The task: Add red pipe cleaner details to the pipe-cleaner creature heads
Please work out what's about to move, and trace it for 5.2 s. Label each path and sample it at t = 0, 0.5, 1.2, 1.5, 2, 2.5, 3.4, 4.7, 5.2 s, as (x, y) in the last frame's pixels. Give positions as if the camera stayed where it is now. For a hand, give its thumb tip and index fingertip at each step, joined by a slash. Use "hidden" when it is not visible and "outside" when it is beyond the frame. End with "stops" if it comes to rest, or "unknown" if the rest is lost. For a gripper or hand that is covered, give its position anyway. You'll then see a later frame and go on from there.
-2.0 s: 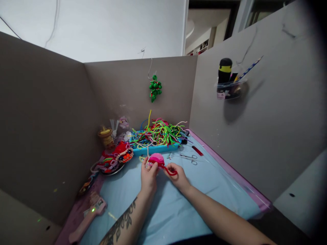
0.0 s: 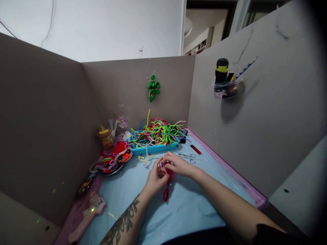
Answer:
pink pipe-cleaner creature head: (168, 171) (169, 172) (173, 175) (164, 167) (161, 167) (159, 164) (163, 167) (162, 161) (162, 163)
red pipe cleaner: (167, 191) (167, 190) (171, 152) (166, 153) (166, 161) (172, 176) (168, 183) (169, 178) (172, 165)
left hand: (171, 177)/(165, 159) (171, 176)/(166, 159) (174, 180)/(168, 163) (167, 170)/(159, 160) (163, 168)/(155, 160) (163, 168)/(154, 159) (162, 167)/(153, 156) (164, 168)/(151, 154) (162, 171)/(153, 154)
right hand: (167, 166)/(164, 168) (167, 163)/(166, 165) (173, 137)/(170, 137) (171, 152)/(171, 148) (166, 167)/(166, 170) (166, 171)/(165, 174) (165, 167)/(165, 157) (169, 164)/(168, 158) (171, 161)/(171, 166)

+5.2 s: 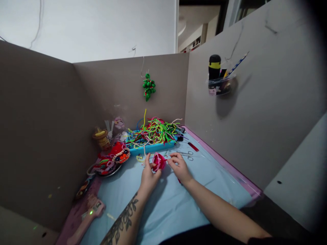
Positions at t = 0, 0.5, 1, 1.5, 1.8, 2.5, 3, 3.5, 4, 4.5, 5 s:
pink pipe-cleaner creature head: (159, 162) (159, 164) (160, 162) (162, 166) (164, 170) (164, 170) (162, 172) (163, 172) (163, 170) (162, 169) (161, 168)
red pipe cleaner: (170, 163) (173, 158) (173, 170) (179, 179) (182, 174) (181, 172) (174, 185) (173, 185) (171, 187) (168, 188) (151, 184)
left hand: (160, 170)/(150, 154) (158, 168)/(149, 154) (159, 164)/(149, 155) (164, 168)/(155, 156) (163, 168)/(152, 156) (164, 169)/(153, 156) (161, 169)/(154, 154) (162, 172)/(156, 156) (160, 172)/(157, 156) (158, 171)/(154, 156) (161, 174)/(155, 158)
right hand: (168, 159)/(168, 165) (180, 153)/(179, 159) (169, 159)/(165, 159) (165, 166)/(162, 166) (166, 163)/(165, 166) (166, 163)/(165, 162) (165, 166)/(163, 167) (163, 169)/(163, 171) stops

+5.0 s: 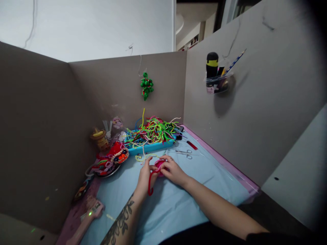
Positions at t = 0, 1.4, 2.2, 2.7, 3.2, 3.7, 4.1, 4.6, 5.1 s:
pink pipe-cleaner creature head: (160, 167) (157, 162) (156, 160) (157, 159) (156, 158) (156, 157) (157, 158) (157, 163) (156, 157)
red pipe cleaner: (150, 184) (150, 188) (157, 185) (158, 184) stops
left hand: (159, 173)/(154, 157) (157, 164)/(156, 162) (155, 162)/(154, 160) stops
right hand: (162, 170)/(160, 171) (160, 175)/(156, 177) (160, 173)/(157, 176) stops

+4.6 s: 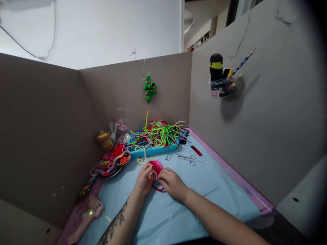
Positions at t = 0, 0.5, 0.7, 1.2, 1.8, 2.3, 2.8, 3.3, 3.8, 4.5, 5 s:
pink pipe-cleaner creature head: (156, 168) (156, 163) (157, 164) (155, 164) (156, 163) (155, 163) (155, 163) (154, 164) (161, 174) (160, 185) (160, 183)
red pipe cleaner: (159, 189) (158, 190) (158, 190) (158, 185) (159, 171) (158, 170) (159, 170) (157, 171) (155, 192) (159, 173) (148, 188)
left hand: (153, 166)/(152, 167) (154, 167)/(153, 162) (154, 167)/(153, 162) (153, 166)/(154, 163) (156, 169)/(155, 165) (153, 165)/(152, 163) (152, 165)/(152, 162) (152, 165)/(151, 163) (156, 170)/(158, 166) (156, 175)/(156, 181) (156, 177)/(154, 181)
right hand: (159, 179)/(157, 182) (160, 178)/(158, 181) (159, 179)/(157, 182) (162, 177)/(157, 179) (163, 173)/(161, 171) (162, 173)/(160, 173) (162, 172)/(162, 172) (163, 173)/(161, 177) (166, 170)/(163, 158) (160, 176)/(163, 180) (162, 173)/(165, 177)

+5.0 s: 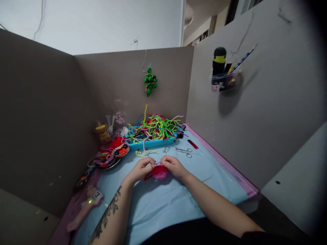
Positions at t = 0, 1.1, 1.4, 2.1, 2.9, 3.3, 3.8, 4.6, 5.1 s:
red pipe cleaner: (148, 176) (148, 174) (155, 172) (156, 168) hidden hidden hidden hidden hidden
left hand: (156, 166)/(154, 170) (155, 167)/(157, 167) (159, 175)/(159, 163) (157, 164)/(155, 161) (155, 163)/(150, 161) (153, 163)/(150, 161) (151, 160)/(151, 158) (154, 164)/(152, 164) (152, 161)/(151, 159)
right hand: (162, 162)/(164, 166) (162, 163)/(164, 166) (158, 167)/(159, 168) (161, 163)/(162, 161) (159, 166)/(158, 165) (161, 165)/(158, 159) (162, 164)/(163, 164) (160, 164)/(157, 162) (161, 164)/(159, 154)

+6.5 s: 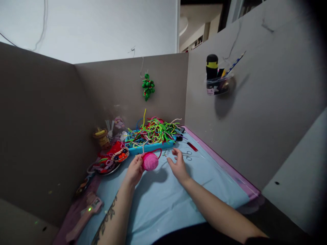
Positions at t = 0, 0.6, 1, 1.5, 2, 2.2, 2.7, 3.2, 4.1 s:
pink pipe-cleaner creature head: (150, 161) (154, 161) (154, 162) (153, 163) (153, 158) (152, 157) (142, 155) (143, 156) (145, 157)
red pipe cleaner: (160, 152) (154, 166) (156, 170) (157, 167) (159, 167) (160, 164) (157, 167) (159, 160) (159, 161)
left hand: (143, 157)/(145, 157) (146, 157)/(148, 156) (150, 158)/(152, 155) (155, 164)/(147, 163) (156, 169)/(156, 163) (153, 169)/(154, 158) (142, 160)/(140, 154) (146, 159)/(143, 156) (145, 157)/(145, 158)
right hand: (168, 159)/(172, 150) (158, 171)/(160, 154) (159, 169)/(161, 154) (158, 169)/(160, 155) (162, 164)/(165, 152) (160, 167)/(161, 162) (161, 170)/(159, 171) (164, 161)/(165, 161) (162, 163)/(164, 162)

